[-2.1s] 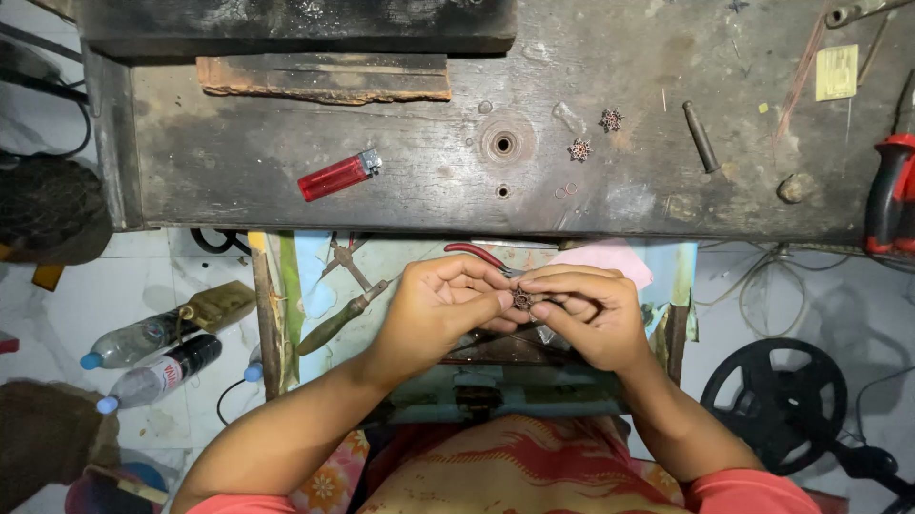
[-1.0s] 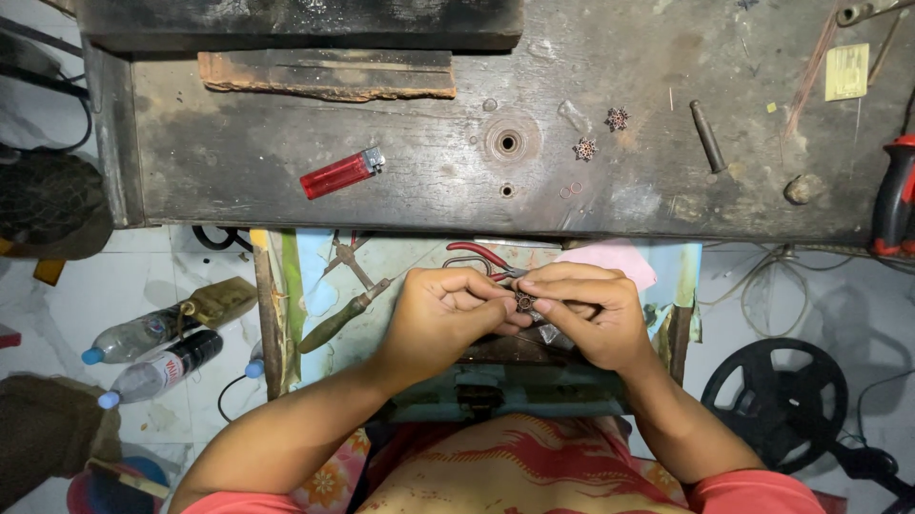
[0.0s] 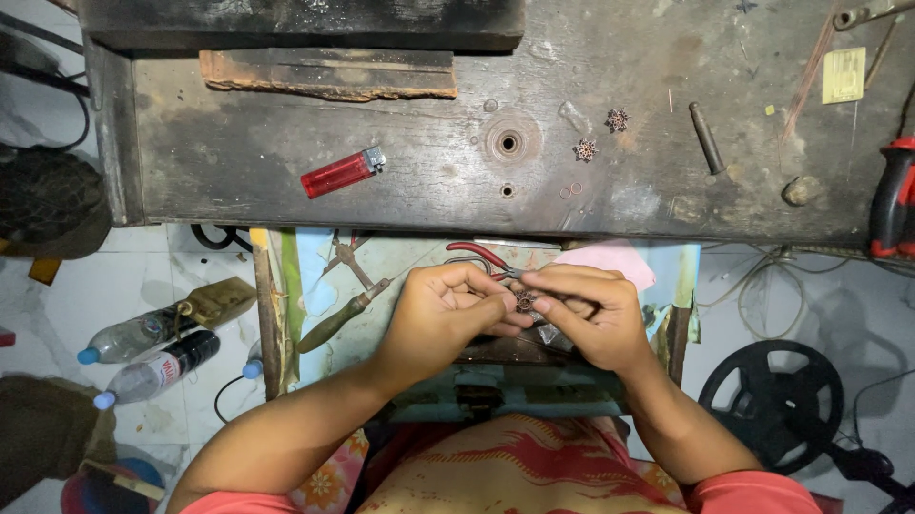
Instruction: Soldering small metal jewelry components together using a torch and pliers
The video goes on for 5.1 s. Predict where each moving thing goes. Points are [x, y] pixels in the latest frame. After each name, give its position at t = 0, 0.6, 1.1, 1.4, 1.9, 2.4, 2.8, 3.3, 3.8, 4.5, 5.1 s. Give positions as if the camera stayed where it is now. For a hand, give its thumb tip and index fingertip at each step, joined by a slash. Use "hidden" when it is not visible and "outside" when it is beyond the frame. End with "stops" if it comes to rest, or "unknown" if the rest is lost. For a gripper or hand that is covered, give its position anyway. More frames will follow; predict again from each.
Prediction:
small flower-shaped metal jewelry piece: [525, 300] [525, 294] [526, 296] [525, 297] [526, 298] [527, 296] [528, 293] [537, 288] [557, 275] [562, 273] [551, 278]
small round green-rimmed dish: hidden hidden hidden hidden hidden hidden outside outside outside outside [515, 186]
thin applicator stick: hidden hidden hidden hidden hidden hidden hidden outside outside [574, 58] [518, 191]
left hand: [514, 302]/[515, 300] [517, 297]/[519, 283] [516, 299]/[520, 291] [515, 299]/[519, 291] [516, 302]/[519, 294] [514, 300]/[518, 292] [516, 298]/[519, 285] [520, 293]/[528, 278] [632, 82]/outside [623, 11]/outside [504, 234]/[526, 126]
right hand: [537, 300]/[531, 280] [532, 301]/[533, 286] [530, 295]/[528, 284] [529, 296]/[524, 286] [534, 298]/[529, 289] [539, 300]/[533, 283] [528, 309]/[535, 279] [536, 301]/[543, 274] [557, 291]/[563, 264] [563, 288]/[567, 258] [553, 292]/[559, 263]

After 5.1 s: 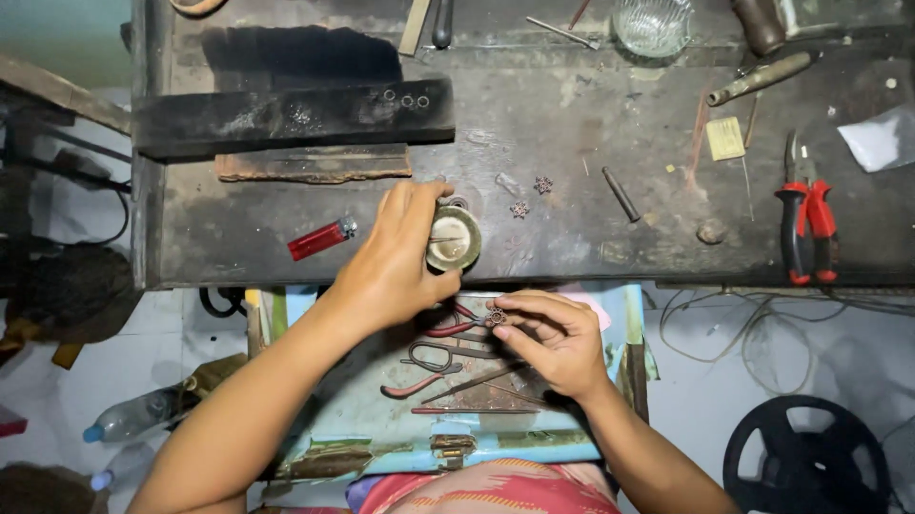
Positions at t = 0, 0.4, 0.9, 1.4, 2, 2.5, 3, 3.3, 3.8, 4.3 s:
thin applicator stick: [445, 240] [440, 250] [444, 254] [442, 251] [423, 250] [431, 257] [435, 259] [435, 254] [434, 281] [449, 304]
left hand: [446, 278]/[451, 192] [444, 286]/[445, 200] [457, 287]/[448, 210] [424, 267]/[420, 255] [400, 260]/[401, 258] [410, 264]/[414, 262] [420, 266]/[422, 268] [423, 262]/[426, 262] [422, 282]/[426, 285] [434, 304]/[438, 306]

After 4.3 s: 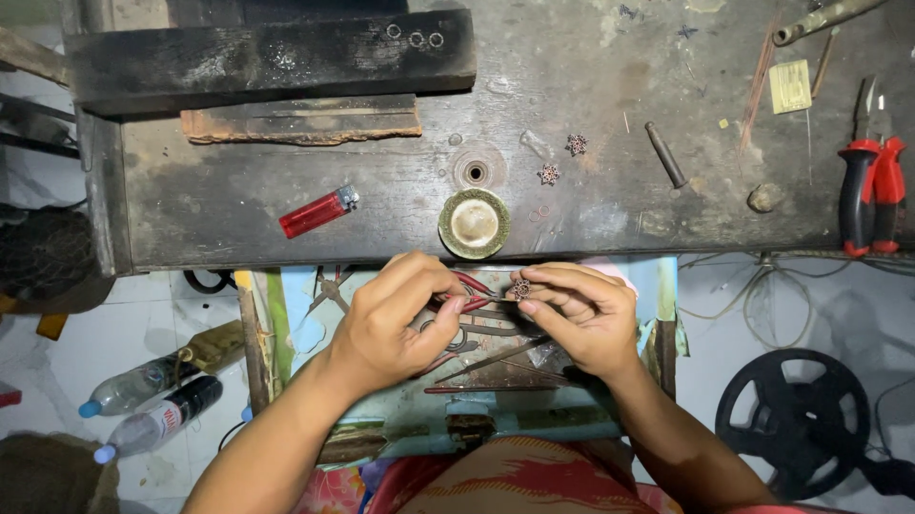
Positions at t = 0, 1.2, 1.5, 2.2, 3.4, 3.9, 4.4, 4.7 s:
thin applicator stick: [482, 298] [482, 298] [482, 298] [478, 296] [482, 300] [482, 300] [456, 246] [460, 240]
left hand: [460, 295]/[465, 296] [465, 298]/[467, 297] [464, 297]/[466, 296] [457, 293]/[461, 295] [461, 297]/[466, 298] [463, 296]/[464, 298] [434, 252]/[436, 252] [438, 249]/[439, 246]

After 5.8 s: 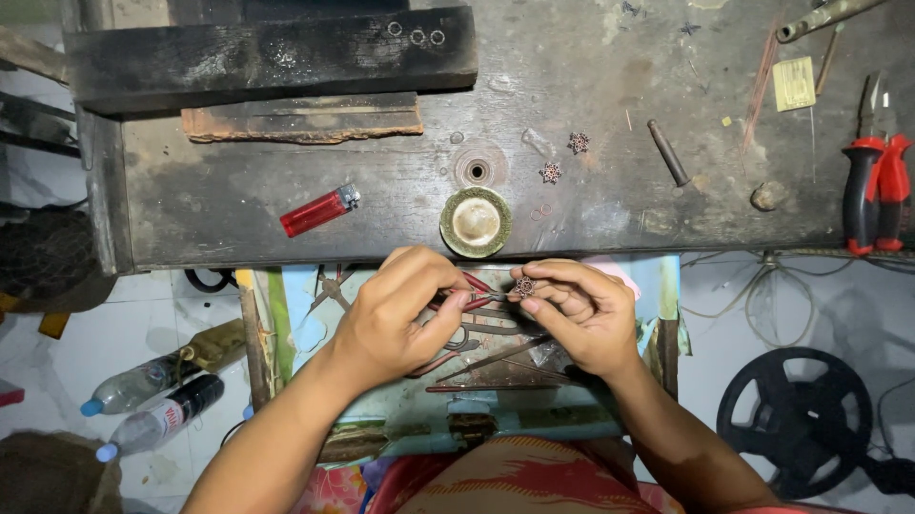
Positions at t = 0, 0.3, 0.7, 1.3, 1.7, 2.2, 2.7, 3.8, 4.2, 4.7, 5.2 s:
thin applicator stick: [486, 296] [486, 296] [486, 296] [485, 294] [470, 269] [463, 232] [468, 230] [482, 294] [481, 294] [481, 293] [467, 265]
left hand: [466, 291]/[471, 290] [470, 292]/[472, 291] [471, 294]/[473, 292] [470, 293]/[472, 292] [446, 272]/[454, 273] [441, 239]/[441, 237] [444, 239]/[447, 235] [468, 291]/[467, 289] [468, 292]/[467, 290] [467, 292]/[467, 290] [444, 267]/[449, 267]

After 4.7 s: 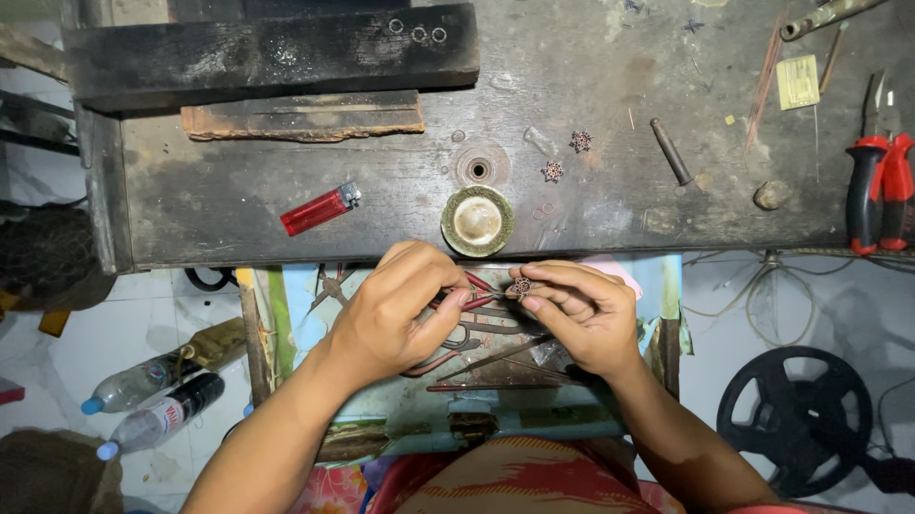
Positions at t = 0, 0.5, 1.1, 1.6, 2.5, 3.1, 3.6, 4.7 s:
thin applicator stick: [483, 293] [469, 265] [467, 237] [472, 232] [471, 229] [483, 292] stops
left hand: [469, 291]/[469, 289] [446, 267]/[451, 267] [443, 243]/[443, 243] [449, 241]/[450, 239] [448, 241]/[448, 239] [466, 287]/[465, 288] stops

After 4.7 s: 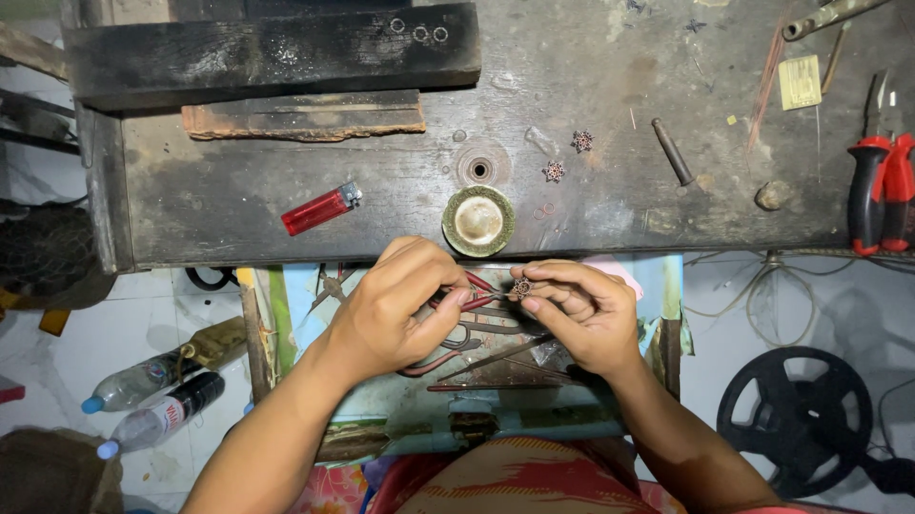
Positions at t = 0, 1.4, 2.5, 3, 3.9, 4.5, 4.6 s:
thin applicator stick: [483, 293] [467, 245] [487, 295] [485, 293] [470, 230] stops
left hand: [467, 290]/[469, 290] [450, 249]/[453, 249] [469, 291]/[471, 289] [467, 289]/[469, 290] [450, 237]/[448, 235] stops

